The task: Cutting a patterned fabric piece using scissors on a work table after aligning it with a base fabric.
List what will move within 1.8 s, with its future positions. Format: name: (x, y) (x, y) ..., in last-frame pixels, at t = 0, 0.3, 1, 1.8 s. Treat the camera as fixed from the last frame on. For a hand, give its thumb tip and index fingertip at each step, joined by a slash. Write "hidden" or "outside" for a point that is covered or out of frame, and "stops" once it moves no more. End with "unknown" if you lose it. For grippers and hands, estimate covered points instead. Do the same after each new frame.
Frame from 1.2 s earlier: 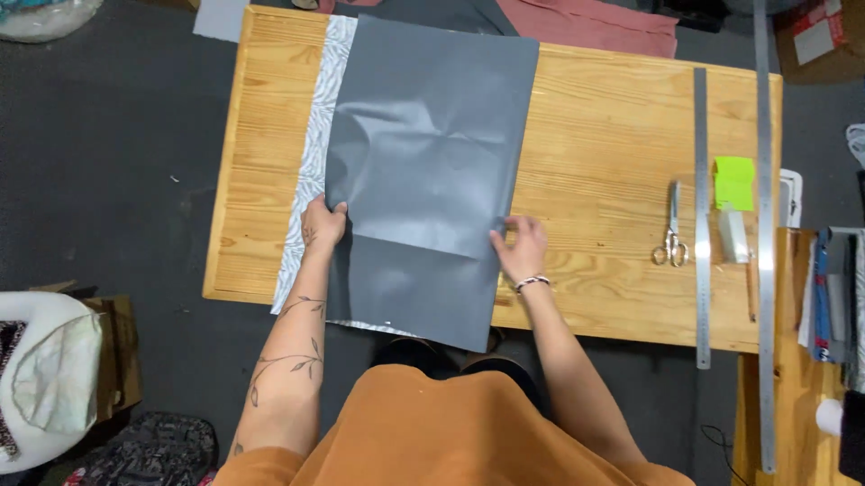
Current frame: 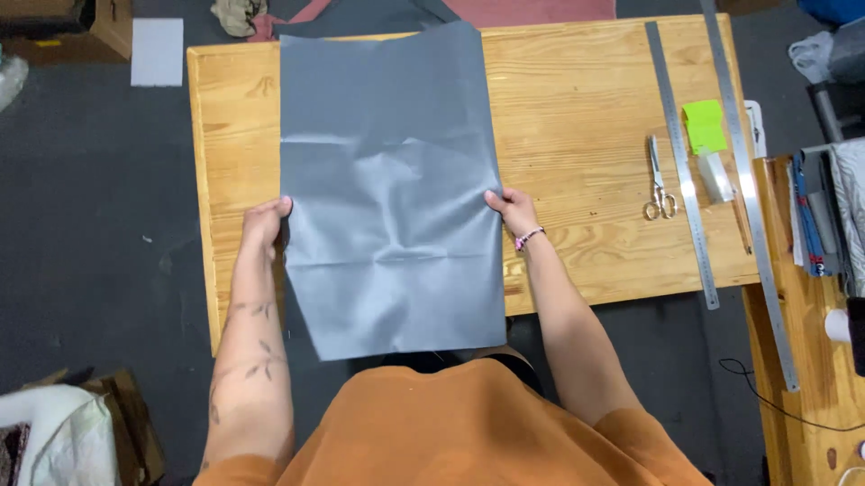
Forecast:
gray fabric layered with patterned fabric: (391, 196) (430, 194) (725, 196) outside
left hand: (288, 196)/(286, 196) (266, 175)/(271, 158) (775, 77)/(811, 21) (736, 131)/(728, 114)
right hand: (483, 194)/(488, 190) (584, 188)/(578, 179) (744, 291)/(739, 264) outside

